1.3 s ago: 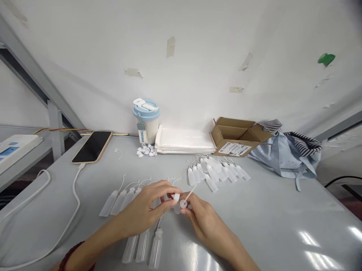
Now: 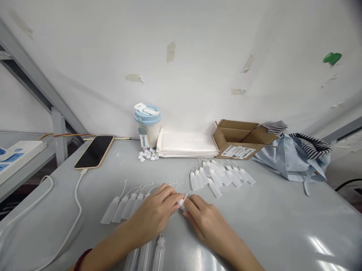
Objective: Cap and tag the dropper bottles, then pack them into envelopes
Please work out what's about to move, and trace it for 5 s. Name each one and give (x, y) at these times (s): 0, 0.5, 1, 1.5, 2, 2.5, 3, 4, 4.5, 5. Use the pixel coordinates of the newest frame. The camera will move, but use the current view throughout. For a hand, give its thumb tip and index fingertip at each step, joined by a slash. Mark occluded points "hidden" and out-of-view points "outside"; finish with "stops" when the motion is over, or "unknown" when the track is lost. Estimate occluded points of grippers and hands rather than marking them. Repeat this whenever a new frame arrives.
translucent dropper bottle: (183, 206) (186, 204) (188, 211) (190, 212) (187, 212) (188, 213) (187, 214) (189, 214) (191, 218) (200, 197)
small white dropper cap: (180, 202) (180, 202) (182, 209) (183, 208) (180, 207) (180, 210) (178, 211) (182, 211) (184, 214) (192, 192)
left hand: (175, 202)/(186, 202) (178, 201)/(180, 211) (181, 211)/(189, 212) (181, 209)/(186, 211) (182, 212)/(184, 212) (179, 211)/(180, 219) (177, 212)/(177, 219) (183, 210)/(176, 221) (184, 210)/(175, 230) (172, 192)/(170, 198)
right hand: (187, 212)/(181, 208) (191, 210)/(179, 198) (191, 207)/(183, 214) (192, 201)/(185, 203) (189, 204)/(183, 201) (185, 212)/(179, 223) (183, 209)/(179, 224) (189, 205)/(191, 225) (189, 200)/(194, 224) (201, 185)/(197, 199)

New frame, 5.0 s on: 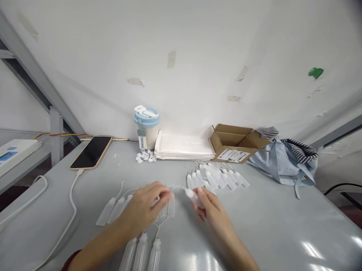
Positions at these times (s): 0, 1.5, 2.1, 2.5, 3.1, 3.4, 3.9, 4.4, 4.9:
translucent dropper bottle: (196, 199) (206, 180) (199, 179) stops
translucent dropper bottle: (171, 206) (171, 206) (171, 206) (173, 203) (177, 195) (182, 198) (179, 183) (177, 190) (174, 195)
small white dropper cap: (188, 193) (203, 173) hidden hidden hidden hidden hidden hidden hidden
small white dropper cap: hidden (148, 169) (156, 179) (160, 182) (162, 185) (172, 194) (175, 185) (179, 194) (177, 199)
left hand: (168, 193)/(167, 199) (151, 171)/(148, 165) (159, 179)/(157, 175) (162, 182)/(160, 180) (164, 185)/(163, 184) (172, 193)/(173, 192) (176, 186)/(176, 187) (177, 193)/(182, 195) (174, 195)/(176, 208)
right hand: (197, 186)/(192, 200) (211, 180)/(209, 184) (170, 211)/(172, 190) (174, 214)/(170, 196) (181, 200)/(175, 191) (183, 194)/(176, 193) (184, 188)/(178, 194) unknown

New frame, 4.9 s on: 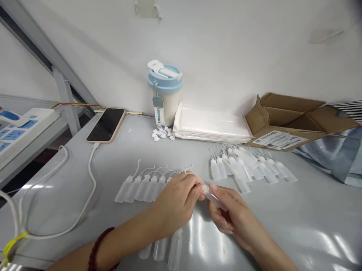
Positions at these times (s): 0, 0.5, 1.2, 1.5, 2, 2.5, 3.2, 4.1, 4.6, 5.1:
translucent dropper bottle: (216, 199) (221, 200) (214, 201) (211, 198) (212, 202) (204, 193) (210, 194) (213, 195) (205, 192) (210, 199)
small white dropper cap: (204, 189) (207, 190) (200, 189) (199, 191) (199, 193) (197, 185) (202, 189) (203, 189) (199, 188) (199, 193)
left hand: (201, 184)/(203, 199) (206, 192)/(213, 193) (201, 190)/(204, 197) (198, 192)/(202, 200) (199, 192)/(203, 199) (199, 185)/(198, 196) (201, 186)/(193, 200) (205, 188)/(195, 199) (205, 187)/(191, 199) (202, 192)/(195, 199)
right hand: (210, 183)/(209, 206) (213, 183)/(217, 212) (206, 184)/(210, 211) (203, 182)/(207, 212) (206, 179)/(206, 210) (204, 183)/(209, 206) (209, 177)/(216, 201) (211, 178)/(221, 199) (209, 188)/(201, 200) (213, 189)/(214, 210)

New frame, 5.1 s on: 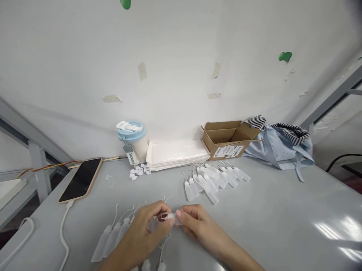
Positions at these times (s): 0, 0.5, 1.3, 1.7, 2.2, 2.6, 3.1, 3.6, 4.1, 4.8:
translucent dropper bottle: (178, 220) (182, 222) (207, 189) (202, 184) stops
translucent dropper bottle: (162, 267) (162, 267) (162, 267) (162, 267) (162, 267) outside outside (197, 259) (174, 212) (178, 214)
small white dropper cap: (170, 218) (171, 220) (196, 181) hidden hidden hidden hidden hidden hidden hidden
small white dropper cap: hidden hidden hidden hidden hidden (140, 192) (146, 194) (150, 196) (161, 201) (171, 211)
left hand: (172, 216)/(169, 225) (171, 222)/(170, 228) (133, 182)/(139, 176) (135, 182)/(141, 185) (130, 191)/(137, 192) (139, 194)/(146, 190) (147, 195)/(149, 194) (152, 197)/(151, 195) (161, 201)/(161, 195) (171, 213)/(171, 206)
right hand: (175, 209)/(184, 229) (175, 212)/(187, 232) (201, 187)/(198, 173) (179, 224)/(185, 238) outside outside/(166, 262) (176, 270)/outside (194, 254)/(197, 256) (171, 199)/(168, 209) (172, 199)/(178, 207)

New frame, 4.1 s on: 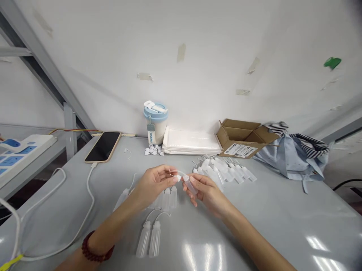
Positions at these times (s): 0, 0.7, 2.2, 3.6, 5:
translucent dropper bottle: (192, 187) (193, 191) (188, 182) (191, 184) (214, 200)
small white dropper cap: (178, 178) (185, 189) (181, 181) (183, 183) hidden
left hand: (179, 177)/(178, 173) (186, 189)/(186, 184) (182, 180)/(181, 185) (184, 184)/(187, 188) (165, 157)/(164, 154)
right hand: (190, 176)/(184, 184) (188, 178)/(190, 187) (189, 178)/(184, 186) (192, 178)/(196, 194) (201, 181)/(198, 176)

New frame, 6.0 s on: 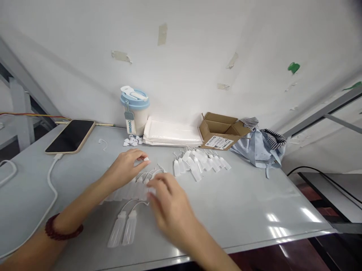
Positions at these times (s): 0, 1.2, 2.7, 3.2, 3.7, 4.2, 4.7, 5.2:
translucent dropper bottle: hidden (153, 187) (164, 174) (166, 175) (165, 176) (169, 177) (172, 181) (169, 172)
small white dropper cap: (146, 159) (145, 160) (157, 172) (158, 174) (160, 176) (162, 176) (164, 182) (160, 176)
left hand: (149, 160)/(147, 161) (147, 159)/(149, 163) (159, 172)/(160, 175) (159, 174)/(159, 180) (161, 173)/(152, 189) (162, 177)/(159, 183) (165, 183)/(164, 188) (161, 177)/(155, 189)

